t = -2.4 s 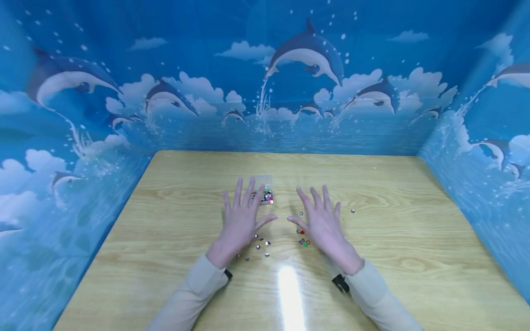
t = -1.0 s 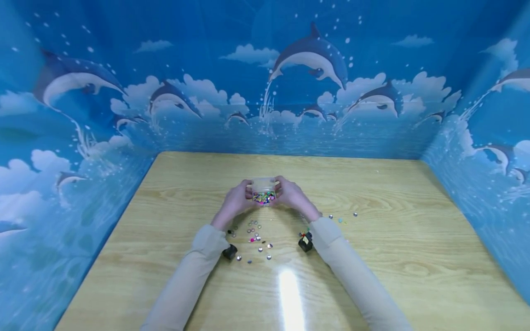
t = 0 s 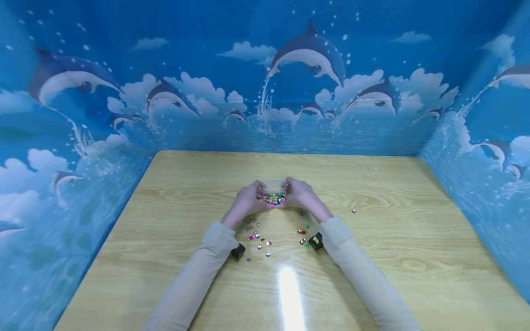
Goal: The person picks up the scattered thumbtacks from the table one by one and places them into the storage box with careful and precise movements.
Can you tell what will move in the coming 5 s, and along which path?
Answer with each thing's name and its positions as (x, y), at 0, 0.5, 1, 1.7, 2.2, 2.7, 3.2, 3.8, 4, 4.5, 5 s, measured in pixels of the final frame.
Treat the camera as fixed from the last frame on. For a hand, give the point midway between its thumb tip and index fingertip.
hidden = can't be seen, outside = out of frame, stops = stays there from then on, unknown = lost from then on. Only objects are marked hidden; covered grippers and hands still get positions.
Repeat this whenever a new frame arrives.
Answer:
clear plastic storage box of thumbtacks: (275, 195) (282, 201) (284, 209) (284, 217) stops
silver thumbtack: (354, 211) (354, 211) (354, 211) (354, 211) (354, 211) (354, 211) (353, 211) (352, 212) (352, 212) (331, 211) (299, 216)
left hand: (267, 198) (274, 204) (276, 211) (277, 219) stops
right hand: (281, 197) (288, 203) (290, 211) (290, 219) (290, 220) (300, 208) (346, 203) (351, 212) (351, 212) (332, 212) (300, 218)

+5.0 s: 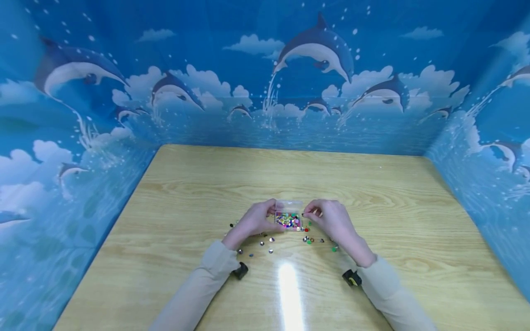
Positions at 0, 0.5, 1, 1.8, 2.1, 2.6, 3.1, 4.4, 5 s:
light blue thumbtack: (342, 216) (342, 216) (342, 216) (342, 216) (346, 217) (336, 213) (306, 214) hidden hidden
right hand: (304, 215) (296, 217) (314, 209) (348, 217) (347, 218) (338, 214) (307, 215) (334, 208) (339, 217)

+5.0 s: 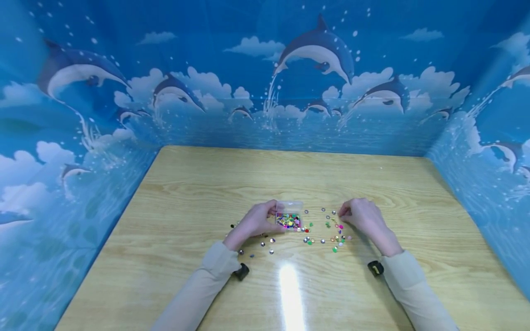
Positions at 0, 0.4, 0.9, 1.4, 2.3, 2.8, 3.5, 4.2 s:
pale thumbtack: (340, 219) (335, 212) (302, 216) (291, 216) hidden hidden hidden hidden
silver thumbtack: (334, 212) (334, 212) hidden hidden hidden (334, 211) (310, 212) (292, 212)
right hand: (340, 218) (337, 211) (304, 218) (292, 219) (331, 207) (333, 211) (311, 214) (294, 215)

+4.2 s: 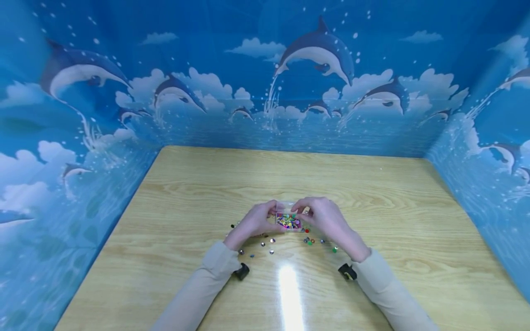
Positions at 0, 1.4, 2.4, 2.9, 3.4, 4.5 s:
pale pink thumbtack: hidden (348, 235) (301, 218) hidden hidden hidden
bright pink thumbtack: (341, 227) (341, 227) (341, 227) (341, 227) (341, 227) (317, 216)
right hand: (294, 215) (346, 236) (301, 222) (306, 217) (338, 216) (319, 217)

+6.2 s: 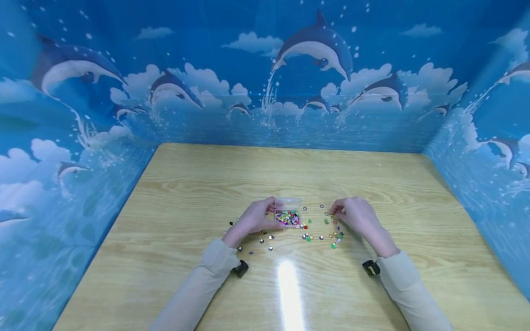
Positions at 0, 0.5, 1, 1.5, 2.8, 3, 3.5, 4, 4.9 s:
gold thumbtack: (334, 217) (333, 216) (313, 217) (293, 214) hidden hidden hidden hidden hidden
gold thumbtack: hidden hidden hidden hidden (330, 216) (330, 215) (325, 213) (301, 211) hidden
right hand: (332, 215) (334, 216) (313, 218) (293, 216) (329, 218) (331, 217) (326, 213) (301, 213) (317, 204)

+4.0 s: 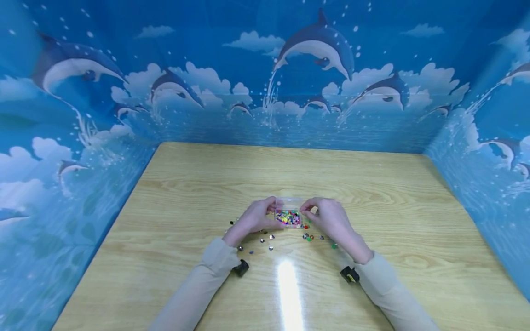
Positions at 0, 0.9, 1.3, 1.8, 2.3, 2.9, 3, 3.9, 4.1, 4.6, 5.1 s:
reddish pink thumbtack: hidden hidden hidden (334, 221) (314, 215) (295, 216) (295, 217) hidden hidden hidden hidden
purple thumbtack: (339, 228) (339, 228) (339, 228) (339, 228) (339, 228) (339, 228) (339, 228) (339, 228) (339, 229) (329, 222) (308, 216)
right hand: (301, 213) (317, 204) (333, 219) (334, 222) (315, 217) (297, 219) (297, 219) (337, 225) (338, 230) (330, 224) (309, 218)

